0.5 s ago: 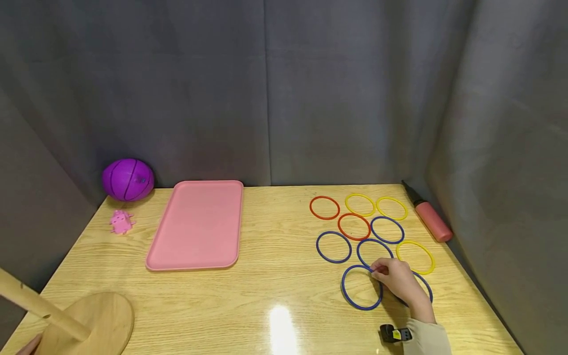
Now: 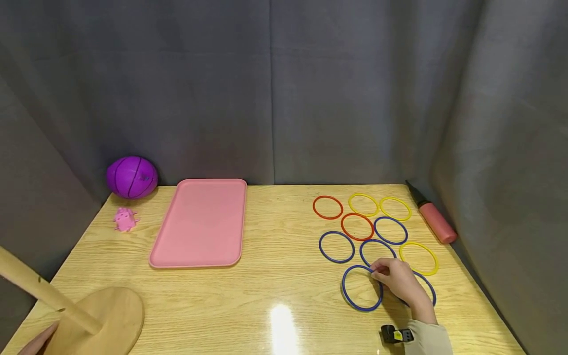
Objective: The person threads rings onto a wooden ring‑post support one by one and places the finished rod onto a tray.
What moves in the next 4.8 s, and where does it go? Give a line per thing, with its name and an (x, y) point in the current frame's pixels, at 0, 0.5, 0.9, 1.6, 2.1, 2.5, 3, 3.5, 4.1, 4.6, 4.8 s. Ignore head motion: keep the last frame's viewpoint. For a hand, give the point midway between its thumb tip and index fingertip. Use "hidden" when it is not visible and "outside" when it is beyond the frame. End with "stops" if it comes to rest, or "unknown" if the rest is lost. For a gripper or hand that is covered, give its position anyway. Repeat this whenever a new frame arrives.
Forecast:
wooden post with round base: hidden (87, 302) (101, 297) (143, 286) (167, 278) (180, 276) (198, 273) (221, 270) (251, 260) (273, 254) (277, 252)
blue plastic ring: (362, 288) (360, 289) (360, 289) (353, 273) (349, 263) (343, 258) (337, 253) (331, 251) (330, 244) (329, 231) (324, 222)
right hand: (367, 268) (365, 269) (365, 268) (361, 255) (358, 247) (354, 241) (349, 236) (343, 234) (344, 229) (345, 216) (343, 209)

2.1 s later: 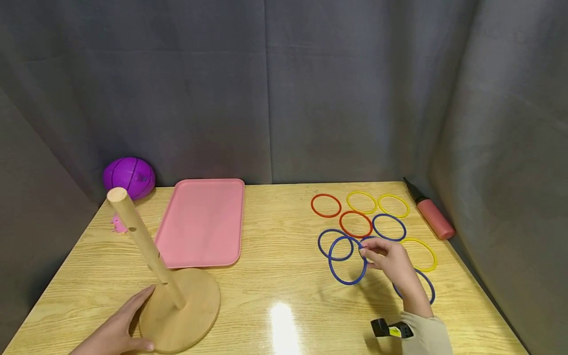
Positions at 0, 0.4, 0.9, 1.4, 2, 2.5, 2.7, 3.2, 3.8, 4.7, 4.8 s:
wooden post with round base: (166, 279) (179, 276) (197, 273) (220, 270) (250, 260) (272, 253) (276, 251) (285, 249) (291, 246) stops
blue plastic ring: (348, 260) (342, 256) (336, 251) (330, 249) (329, 242) (327, 229) (322, 221) (308, 188) (295, 199) (286, 262) (285, 265)
left hand: (166, 301) (177, 302) (193, 299) (211, 297) (235, 289) (252, 282) (257, 280) (264, 277) (267, 276) stops
right hand: (357, 244) (353, 239) (347, 234) (342, 232) (343, 227) (343, 214) (341, 207) (331, 183) (318, 196) (300, 244) (300, 248)

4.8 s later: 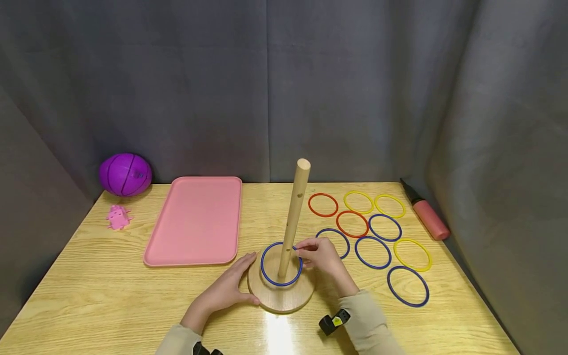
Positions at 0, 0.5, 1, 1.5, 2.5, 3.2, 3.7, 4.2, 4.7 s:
blue plastic ring: (332, 244) (332, 244) (332, 244) (332, 244) (332, 247) (329, 243) (327, 223) (333, 196) (338, 178)
right hand: (296, 247) (296, 253) (301, 247) (327, 225) (333, 229) (336, 225) (338, 211) (347, 189) (351, 173)

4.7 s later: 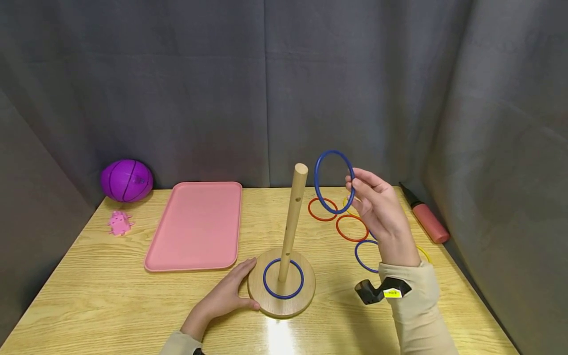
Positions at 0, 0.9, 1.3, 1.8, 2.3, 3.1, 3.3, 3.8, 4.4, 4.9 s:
blue plastic ring: (335, 181) (300, 191) (295, 208) (294, 228) (289, 253) (285, 274) stops
right hand: (349, 177) (324, 184) (317, 198) (310, 217) (304, 238) (298, 255) (297, 256) (298, 258) (324, 236) (361, 232)

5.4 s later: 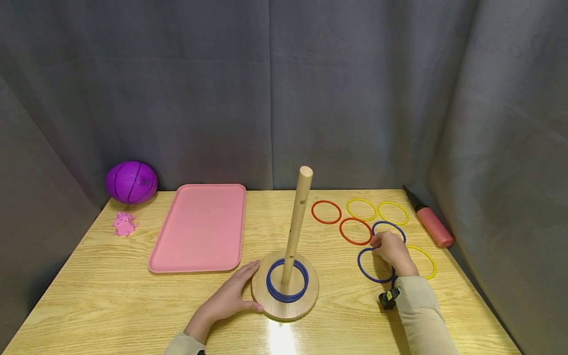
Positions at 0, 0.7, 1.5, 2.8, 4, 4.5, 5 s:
blue plastic ring: (376, 264) (363, 265) (344, 250) (335, 212) (303, 204) (300, 224) (297, 241)
right hand: (369, 245) (365, 246) (353, 233) (348, 199) (324, 192) (318, 210) (313, 225)

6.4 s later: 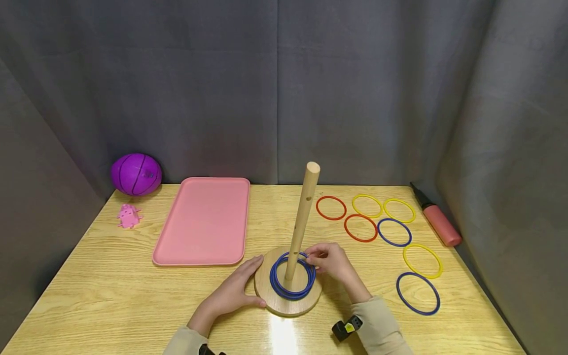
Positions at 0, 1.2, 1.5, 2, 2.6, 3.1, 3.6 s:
right hand: (306, 253) (333, 249) (348, 247) (375, 250) (403, 259) (422, 270) (423, 278)

